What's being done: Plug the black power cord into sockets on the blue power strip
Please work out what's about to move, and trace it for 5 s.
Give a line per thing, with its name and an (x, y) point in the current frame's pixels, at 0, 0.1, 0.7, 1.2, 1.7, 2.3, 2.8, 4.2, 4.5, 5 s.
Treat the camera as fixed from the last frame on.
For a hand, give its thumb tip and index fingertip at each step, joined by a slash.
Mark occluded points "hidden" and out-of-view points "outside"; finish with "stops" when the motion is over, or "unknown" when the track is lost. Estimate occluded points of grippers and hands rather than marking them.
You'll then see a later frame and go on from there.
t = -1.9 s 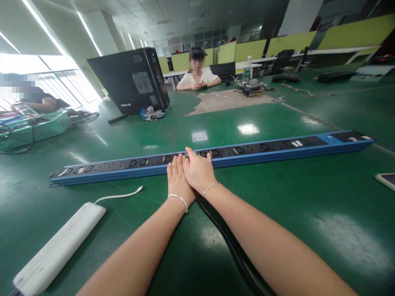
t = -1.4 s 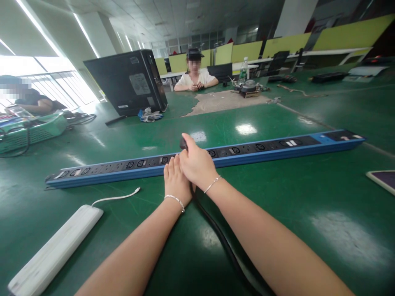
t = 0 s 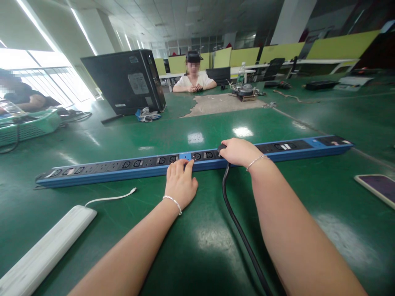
black power cord with plug: (233, 214) (234, 214) (235, 214) (233, 215) (236, 213) (236, 217) (236, 217) (248, 214) (265, 213) (287, 213)
right hand: (222, 151)/(221, 151) (223, 151)/(222, 151) (224, 152)/(223, 150) (221, 152)/(219, 152) (221, 155)/(218, 143) (223, 159)/(221, 143) (222, 159)/(220, 144) (236, 144)/(231, 132) (252, 141)/(248, 128) (271, 138)/(266, 136)

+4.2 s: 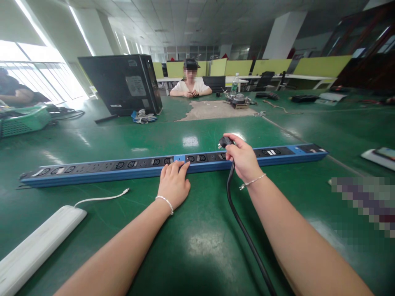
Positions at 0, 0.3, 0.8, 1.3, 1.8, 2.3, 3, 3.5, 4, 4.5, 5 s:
black power cord with plug: (235, 214) (251, 212) (270, 212) (274, 213) (275, 213) (283, 215) (280, 215) (282, 214) (285, 215) (285, 214) (285, 218)
right hand: (226, 148)/(222, 137) (240, 146)/(238, 134) (258, 144)/(253, 142) (261, 146)/(257, 148) (258, 151)/(256, 150) (257, 151)/(256, 152) (257, 152)/(258, 152) (257, 152)/(258, 150) stops

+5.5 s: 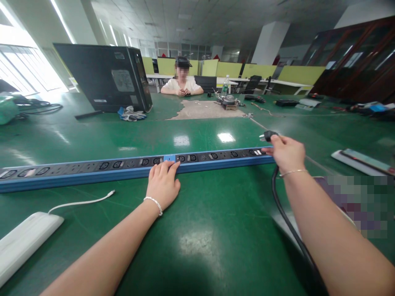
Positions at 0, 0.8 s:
black power cord with plug: (284, 207) (308, 198)

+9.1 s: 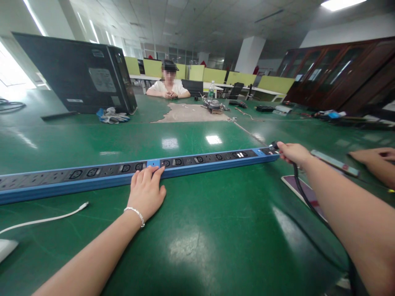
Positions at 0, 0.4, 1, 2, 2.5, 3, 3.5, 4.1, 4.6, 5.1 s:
black power cord with plug: (302, 194) (291, 188) (286, 183) (286, 181) (282, 183) (285, 184) (284, 185) (283, 187) (285, 190) (288, 188)
right hand: (276, 144)/(276, 153) (257, 148)/(262, 158) (252, 149)/(259, 155) (250, 150)/(257, 156) (250, 151)/(256, 154) (250, 150)/(257, 154) (252, 150)/(257, 155) (252, 150)/(258, 156) (252, 151)/(258, 157) (261, 145)/(261, 152)

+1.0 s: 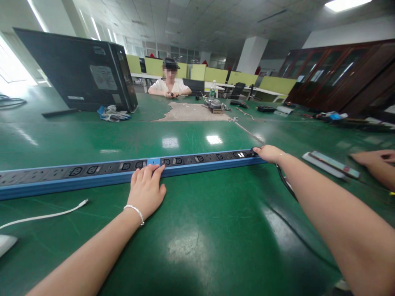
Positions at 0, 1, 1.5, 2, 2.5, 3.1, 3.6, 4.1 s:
right hand: (253, 149)/(259, 155) (251, 150)/(257, 156) (251, 150)/(257, 154) (251, 149)/(257, 154) (252, 150)/(258, 155) (252, 150)/(258, 156) (253, 151)/(259, 157) (262, 145)/(262, 151)

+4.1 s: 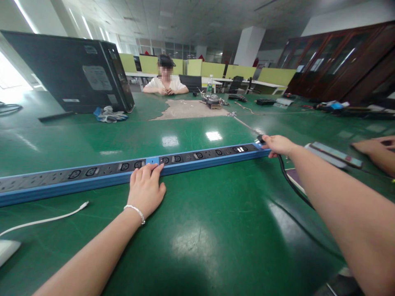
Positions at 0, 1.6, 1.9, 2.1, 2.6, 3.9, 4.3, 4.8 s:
black power cord with plug: (289, 181) hidden hidden (290, 159) (294, 169) (298, 176) (290, 177) (286, 176)

